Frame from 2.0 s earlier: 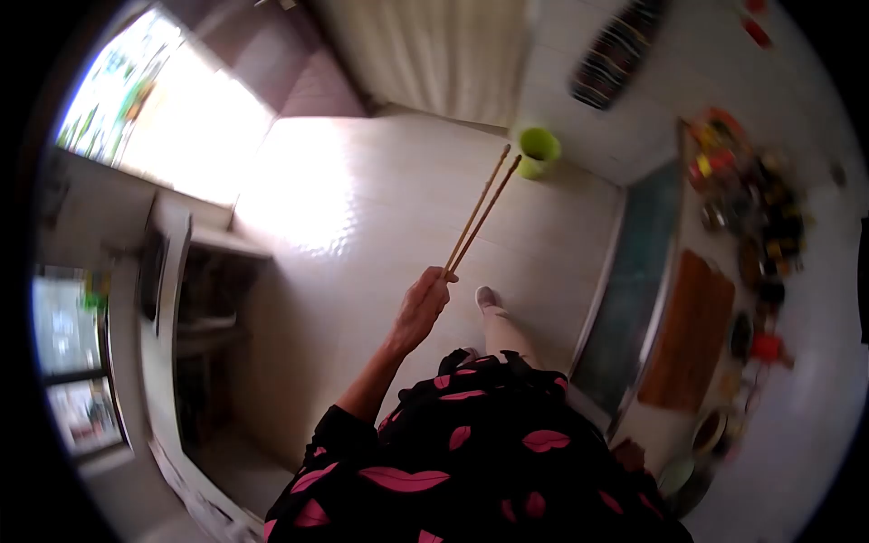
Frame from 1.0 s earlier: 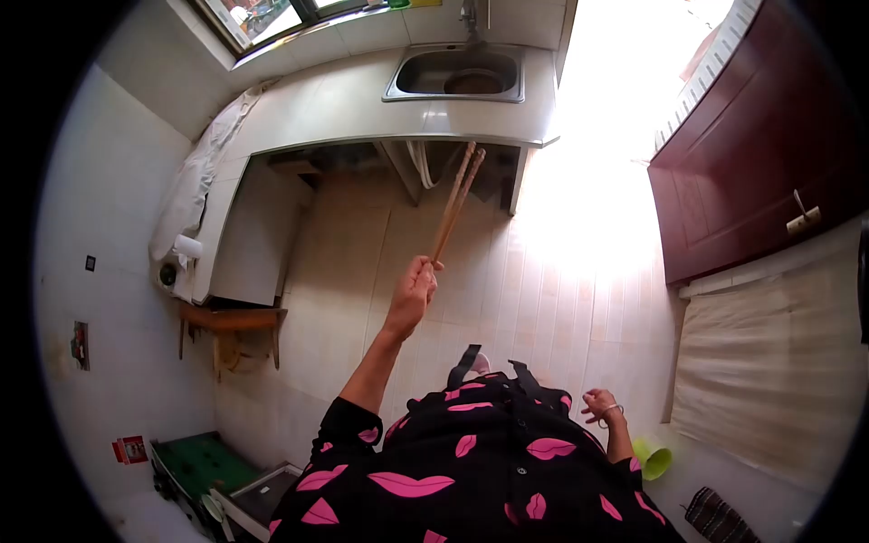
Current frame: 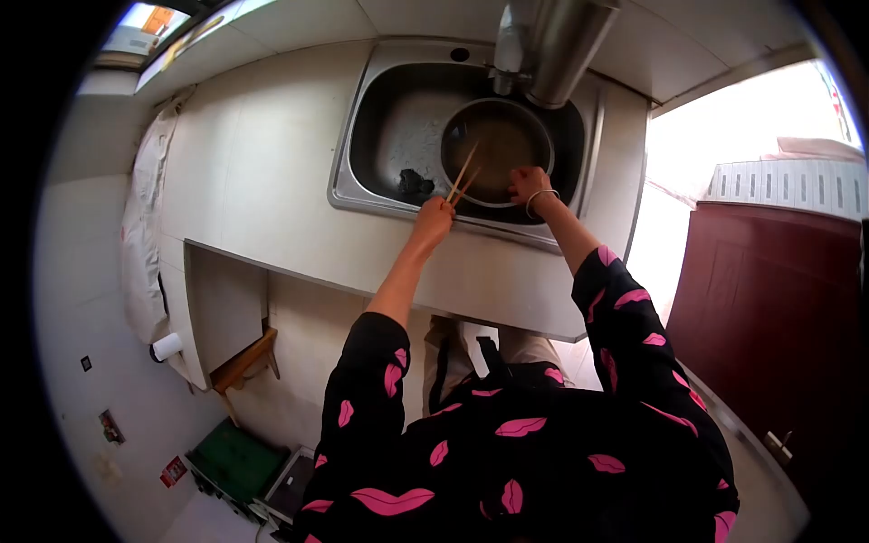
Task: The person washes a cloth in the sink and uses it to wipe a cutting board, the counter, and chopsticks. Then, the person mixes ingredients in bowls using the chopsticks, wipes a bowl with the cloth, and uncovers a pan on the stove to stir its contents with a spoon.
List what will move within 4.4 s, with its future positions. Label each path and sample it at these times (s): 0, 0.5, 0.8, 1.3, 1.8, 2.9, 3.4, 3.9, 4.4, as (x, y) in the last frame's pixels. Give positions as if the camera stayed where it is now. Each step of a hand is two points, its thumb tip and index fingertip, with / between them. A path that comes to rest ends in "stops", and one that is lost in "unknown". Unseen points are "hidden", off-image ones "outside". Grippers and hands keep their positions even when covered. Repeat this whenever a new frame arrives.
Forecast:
pair of wooden chopsticks: (462, 176) (467, 158) (471, 158) (473, 160) (473, 169) (484, 174) (483, 178) (489, 171) (477, 170)
left hand: (447, 202)/(451, 211) (463, 180)/(468, 184) (461, 183)/(461, 189) (465, 187)/(466, 196) (471, 177)/(475, 187) (475, 181)/(478, 193) (478, 181)/(481, 192) (477, 187)/(479, 197) (471, 189)/(473, 198)
right hand: (509, 172)/(510, 178) (472, 157)/(476, 163) (497, 154)/(502, 158) (497, 161)/(503, 154) (479, 157)/(476, 169) (490, 168)/(487, 180) (497, 173)/(494, 184) (502, 161)/(500, 172) (487, 155)/(477, 166)

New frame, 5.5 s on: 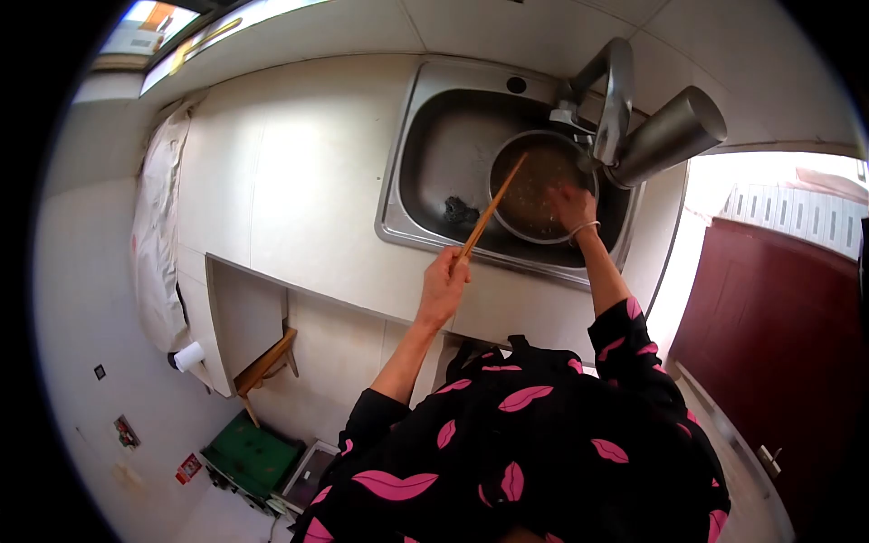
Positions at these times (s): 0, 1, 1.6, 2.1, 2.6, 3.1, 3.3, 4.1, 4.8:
pair of wooden chopsticks: (493, 208) (403, 384) outside outside outside outside outside outside outside
left hand: (464, 261)/(469, 260) (417, 413)/(430, 411) outside outside outside outside outside outside outside
right hand: (552, 191)/(554, 196) (528, 197)/(524, 201) (337, 470)/(343, 472) outside outside outside outside outside outside

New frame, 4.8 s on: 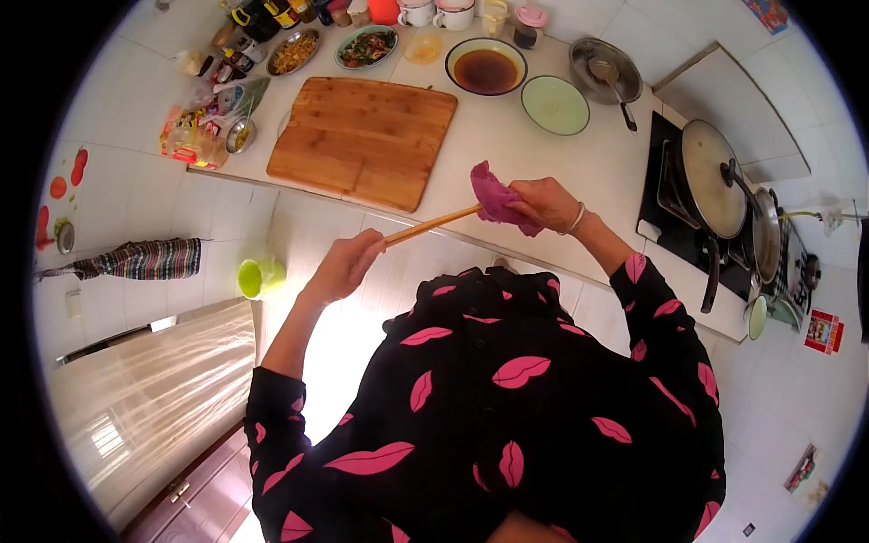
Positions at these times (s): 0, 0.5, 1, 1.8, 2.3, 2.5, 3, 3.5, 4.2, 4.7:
pair of wooden chopsticks: (441, 221) (430, 179) (465, 189) (458, 176) (474, 123) (522, 152) (554, 63) (504, 56) (510, 58) (512, 55)
purple cloth: (501, 201) (506, 189) (493, 164) (476, 185) (548, 204) (536, 213) stops
left hand: (380, 245)/(378, 250) (371, 237)/(379, 252) (418, 232)/(425, 242) (419, 226)/(420, 231) (438, 172)/(447, 174) (490, 180)/(495, 182) (487, 120)/(498, 138) (385, 135)/(388, 144) (375, 155)/(379, 144) (376, 155)/(379, 135)
right hand: (509, 206)/(516, 200) (524, 176)/(511, 185) (523, 138)/(511, 135) (491, 156)/(483, 163) (546, 207)/(551, 203) (551, 188)/(555, 176) (562, 74)/(559, 65) (514, 48)/(511, 54) (525, 46)/(519, 54) (529, 45)/(522, 51)

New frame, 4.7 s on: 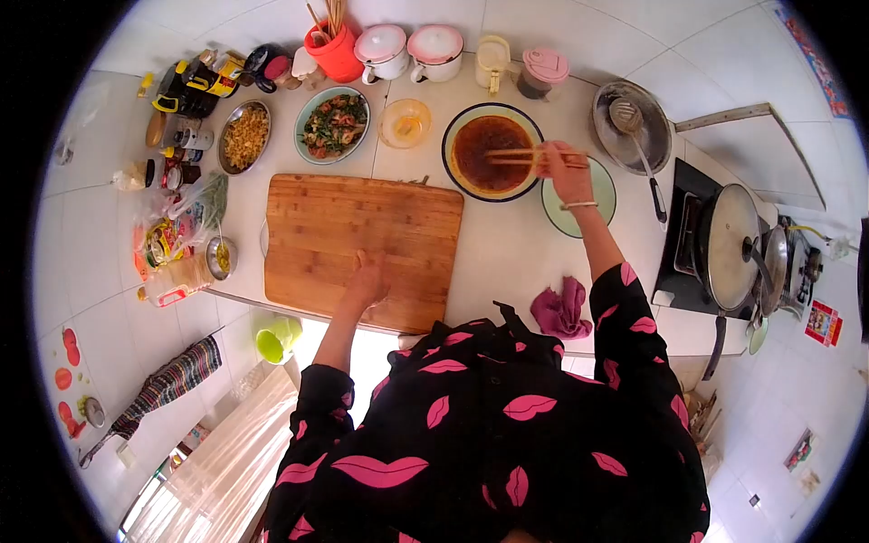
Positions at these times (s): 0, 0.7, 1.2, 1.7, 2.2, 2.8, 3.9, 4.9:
pair of wooden chopsticks: (534, 157) (561, 170) (586, 233) (617, 259) (540, 160) (470, 145) (523, 151) (562, 152)
green bowl of cooked vegetables: (333, 125) (333, 125) (333, 125) (333, 125) (334, 130) (391, 142) (436, 147) (409, 152)
left hand: (385, 281)/(381, 252) (386, 273)/(382, 251) (351, 191)/(355, 189) (332, 157)/(326, 150) (326, 164)/(313, 156) (367, 190)/(352, 163) (401, 184)/(389, 155) (375, 192)/(365, 166)
right hand: (555, 142)/(546, 149) (601, 153)/(585, 157) (649, 137)/(631, 155) (643, 138)/(627, 152) (593, 154)/(573, 154) (507, 134)/(490, 131) (553, 134)/(534, 141) (606, 141)/(584, 145)

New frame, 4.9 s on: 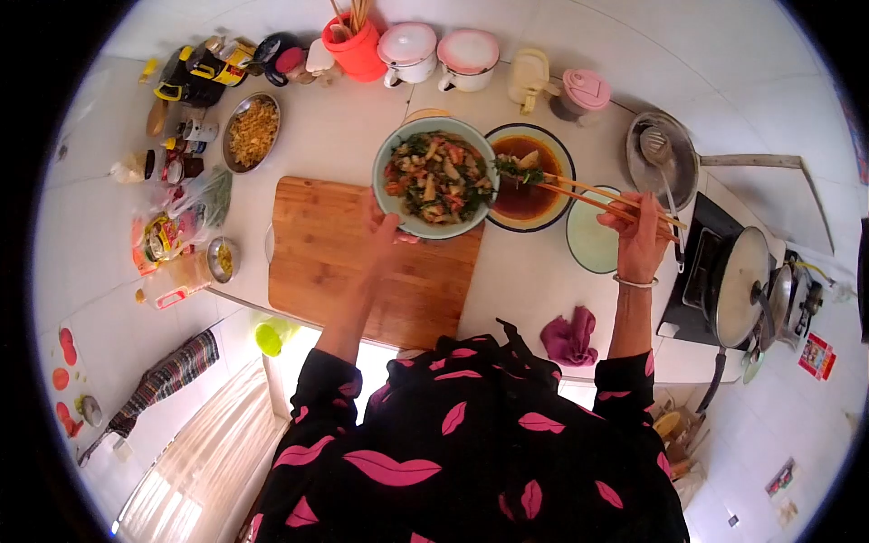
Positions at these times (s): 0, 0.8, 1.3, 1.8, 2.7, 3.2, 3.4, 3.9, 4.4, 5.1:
pair of wooden chopsticks: (603, 201) (589, 203) (576, 193) (558, 203) (566, 200) (579, 200) (591, 197) (594, 202) (573, 194) (567, 197)
green bowl of cooked vegetables: (436, 176) (381, 167) (377, 164) (460, 171) (469, 171) (462, 170) (452, 168) (364, 141) (336, 131) (335, 126)
left hand: (396, 216)/(384, 184) (353, 212)/(339, 186) (349, 210)/(335, 183) (417, 209)/(405, 174) (426, 205)/(413, 172) (421, 205)/(410, 172) (411, 201)/(401, 171) (340, 182)/(331, 161) (325, 163)/(317, 152) (327, 163)/(320, 157)
right hand: (649, 197)/(625, 196) (614, 192)/(602, 193) (624, 192)/(605, 189) (596, 194)/(572, 191) (607, 190)/(584, 190) (624, 190)/(598, 189) (647, 193)/(618, 190) (626, 193)/(607, 193) (588, 187)/(578, 189) (585, 188)/(575, 190)

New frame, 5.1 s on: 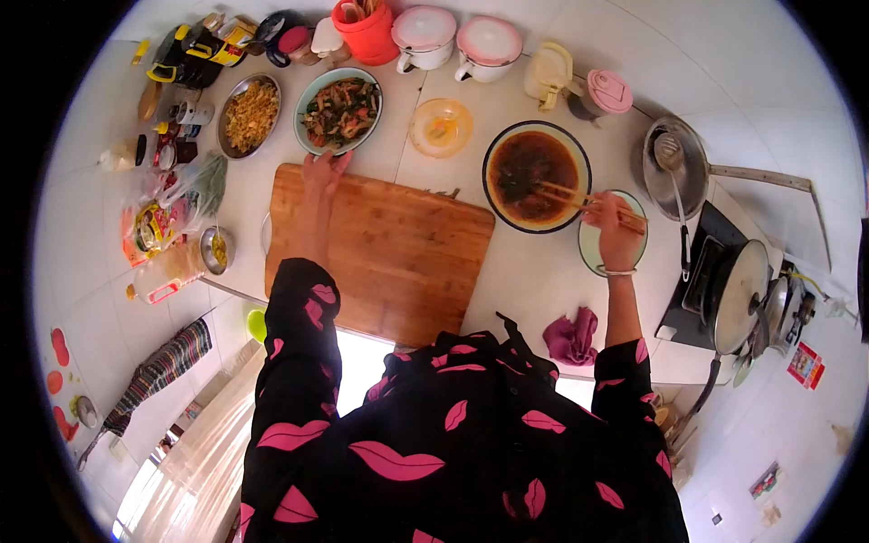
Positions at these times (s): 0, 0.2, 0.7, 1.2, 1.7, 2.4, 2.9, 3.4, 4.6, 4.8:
pair of wooden chopsticks: (587, 204) (573, 209) (575, 206) (593, 218) (624, 217) (305, 443) (183, 439) (361, 255) (392, 255) (396, 267)
left hand: (330, 151)/(322, 144) (326, 157)/(325, 151) (317, 206)/(318, 193) (318, 275)/(316, 263) (280, 318)/(280, 306) (227, 267)/(226, 261) (183, 219)/(183, 212) (209, 197)/(205, 185) (192, 194)/(191, 194) (190, 206)/(189, 207)
right hand: (606, 197)/(594, 196) (597, 200)/(584, 200) (598, 201)/(587, 201) (617, 216)/(606, 211) (674, 242)/(657, 230) (259, 349)/(246, 392) (129, 250)/(135, 322) (382, 186)/(349, 218) (422, 196)/(384, 223) (423, 214)/(394, 242)

